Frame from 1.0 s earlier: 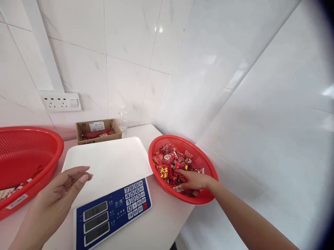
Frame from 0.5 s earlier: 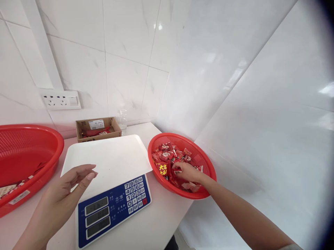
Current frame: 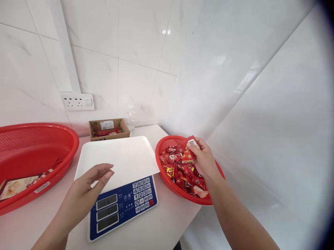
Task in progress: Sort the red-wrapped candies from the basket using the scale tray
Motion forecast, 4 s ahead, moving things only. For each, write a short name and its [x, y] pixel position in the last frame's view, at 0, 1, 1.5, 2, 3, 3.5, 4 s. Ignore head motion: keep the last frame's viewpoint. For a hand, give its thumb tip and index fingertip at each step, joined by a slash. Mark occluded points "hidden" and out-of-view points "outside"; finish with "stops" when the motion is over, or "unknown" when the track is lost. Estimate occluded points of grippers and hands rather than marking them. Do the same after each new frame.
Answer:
dark red candy with white rectangular label: [192, 144] [119, 155] [118, 167] [118, 165] [125, 160] [129, 157] [131, 162]
bright red candy with gold print: [188, 156] [104, 162] [106, 171] [108, 171] [106, 171] [106, 169] [116, 164]
dark red candy with round white logo: hidden hidden [97, 160] [97, 160] [97, 160] [103, 155] [111, 153]
small red candy with yellow lettering: hidden hidden [128, 153] [122, 155] stops
left hand: [112, 172]/[111, 168] [106, 169]/[108, 154] [109, 176]/[112, 163] [102, 177]/[113, 168] [97, 175]/[107, 169] [85, 171]/[89, 152] [99, 172]/[104, 160]
right hand: [187, 143]/[187, 142] [125, 149]/[123, 149] [125, 161]/[122, 155] [121, 168]/[117, 156] [106, 165]/[103, 161] [99, 171]/[98, 160] [132, 163]/[132, 152]

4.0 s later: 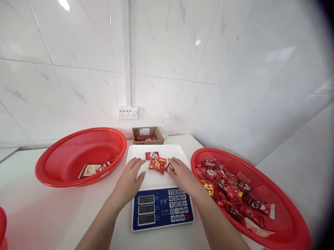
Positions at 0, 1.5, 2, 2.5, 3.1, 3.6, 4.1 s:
left hand: [143, 170]/[146, 161] [149, 179]/[153, 167] [149, 179]/[153, 166] [146, 171]/[147, 157] [149, 178]/[155, 171] [151, 182]/[159, 176] [157, 184]/[159, 171]
right hand: [168, 169]/[167, 158] [159, 167]/[157, 157] [148, 174]/[147, 162] [144, 167]/[144, 160] [168, 169]/[164, 164] [167, 166]/[165, 163] [167, 165]/[165, 162]

